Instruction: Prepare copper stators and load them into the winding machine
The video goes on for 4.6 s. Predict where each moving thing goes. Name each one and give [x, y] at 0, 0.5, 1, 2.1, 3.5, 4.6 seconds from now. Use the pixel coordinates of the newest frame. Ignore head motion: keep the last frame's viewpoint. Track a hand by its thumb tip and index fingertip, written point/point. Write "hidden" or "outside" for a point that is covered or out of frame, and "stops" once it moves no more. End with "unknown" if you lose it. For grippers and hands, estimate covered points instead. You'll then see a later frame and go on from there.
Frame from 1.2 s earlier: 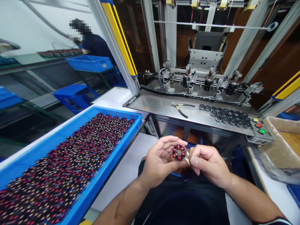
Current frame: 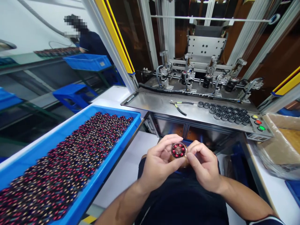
copper-wound stator: [179, 150] [178, 154] [179, 155] [179, 154] [185, 155] [184, 148]
left hand: [186, 159]/[182, 140] [182, 160]/[181, 144] [185, 163]/[182, 146] [185, 163]/[183, 145] [191, 169]/[188, 145] [180, 156]/[186, 146]
right hand: [189, 155]/[190, 159] [190, 151]/[191, 148] [190, 145]/[190, 153] [192, 158]/[190, 152] [198, 165]/[192, 165] [194, 149]/[191, 155]

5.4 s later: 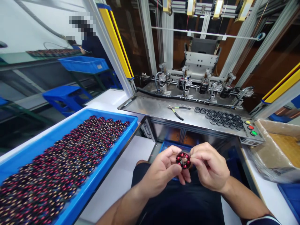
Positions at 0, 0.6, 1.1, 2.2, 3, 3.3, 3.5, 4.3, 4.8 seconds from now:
copper-wound stator: [183, 160] [184, 159] [183, 162] [184, 160] [182, 163] [184, 160] [185, 167] [187, 162] [187, 167]
left hand: [180, 166]/[184, 160] [187, 169]/[182, 152] [186, 170]/[182, 156] [183, 166]/[185, 156] [180, 167]/[185, 161] [176, 180]/[172, 153] [167, 152]/[190, 162] [185, 161]/[198, 163] [182, 149]/[204, 189]
right hand: [194, 158]/[189, 162] [189, 149]/[189, 162] [188, 149]/[188, 161] [197, 168]/[200, 151] [190, 172]/[186, 164] [193, 157]/[189, 160] [193, 163]/[190, 167] [195, 157]/[194, 163] [197, 158]/[196, 164]

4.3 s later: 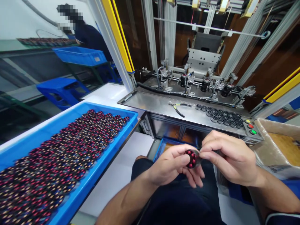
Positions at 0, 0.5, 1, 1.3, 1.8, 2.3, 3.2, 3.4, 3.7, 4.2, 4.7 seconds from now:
copper-wound stator: [192, 158] [192, 163] [198, 160] [196, 154] [197, 151] [190, 141] [191, 152] [190, 150] [188, 151] [190, 163] [183, 161]
left hand: [191, 157]/[202, 159] [186, 145]/[207, 185] [179, 142]/[197, 141] [192, 154]/[202, 150] [195, 160]/[194, 145] [190, 151]/[187, 138] [194, 163]/[193, 143] [190, 161]/[191, 142] [190, 162]/[189, 143] [187, 170]/[200, 156] [182, 167]/[190, 158]
right hand: [202, 153]/[200, 159] [204, 154]/[203, 160] [205, 145]/[205, 154] [208, 146]/[207, 154] [208, 139]/[209, 149] [191, 154]/[190, 161] [196, 163]/[200, 147] [199, 163]/[199, 157] [197, 155]/[196, 161] [198, 160]/[202, 167] [201, 193]/[201, 166]

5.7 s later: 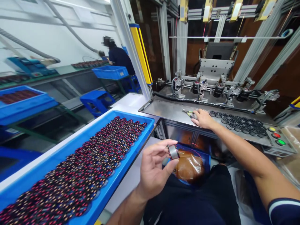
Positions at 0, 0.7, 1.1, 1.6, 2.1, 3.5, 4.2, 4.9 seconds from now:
copper-wound stator: [173, 152] [182, 152] [187, 157] [186, 157] [188, 161] [192, 165] [192, 164] [190, 159]
green and black cutting pliers: [191, 115] [211, 173] [209, 179] [206, 177] [209, 176] [211, 166] [225, 182] [216, 177]
left hand: [175, 161]/[165, 149] [184, 160]/[184, 153] [187, 165]/[188, 159] [187, 166]/[188, 159] [187, 170]/[191, 163] [194, 177]/[194, 163] [187, 165]/[193, 161] [184, 164]/[190, 161]
right hand: [191, 121]/[192, 114] [207, 192]/[202, 168] [209, 194]/[199, 167] [208, 190]/[197, 169] [211, 192]/[199, 165] [210, 181]/[202, 157] [233, 214]/[223, 175] [227, 212]/[216, 172]

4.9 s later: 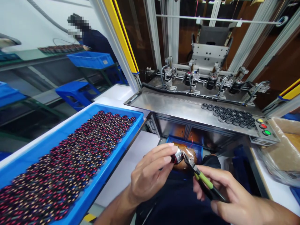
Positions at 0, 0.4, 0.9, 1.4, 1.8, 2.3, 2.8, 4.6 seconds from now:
copper-wound stator: [177, 156] [177, 154] [175, 154] [169, 157] [157, 155] [141, 168] outside hidden
green and black cutting pliers: [202, 176] [201, 175] [207, 168] [210, 167] [208, 170] [185, 122] [175, 101] hidden
left hand: [171, 160]/[175, 159] [171, 160]/[172, 156] [170, 157]/[173, 156] [170, 166]/[165, 143] [151, 164]/[159, 134] [140, 186]/[137, 154] outside [285, 141]/[286, 140]
right hand: [213, 205]/[203, 168] [211, 200]/[199, 167] [211, 190]/[202, 160] [216, 188]/[208, 161] [214, 188]/[204, 165] unknown

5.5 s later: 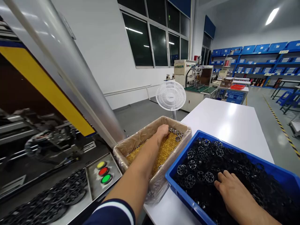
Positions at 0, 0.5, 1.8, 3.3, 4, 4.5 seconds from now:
bare steel stator core: hidden [170, 135] outside outside outside outside
left hand: [171, 132]/[169, 129] [173, 140]/[174, 132] unknown
right hand: [227, 187]/[214, 184] [231, 191]/[221, 191] unknown

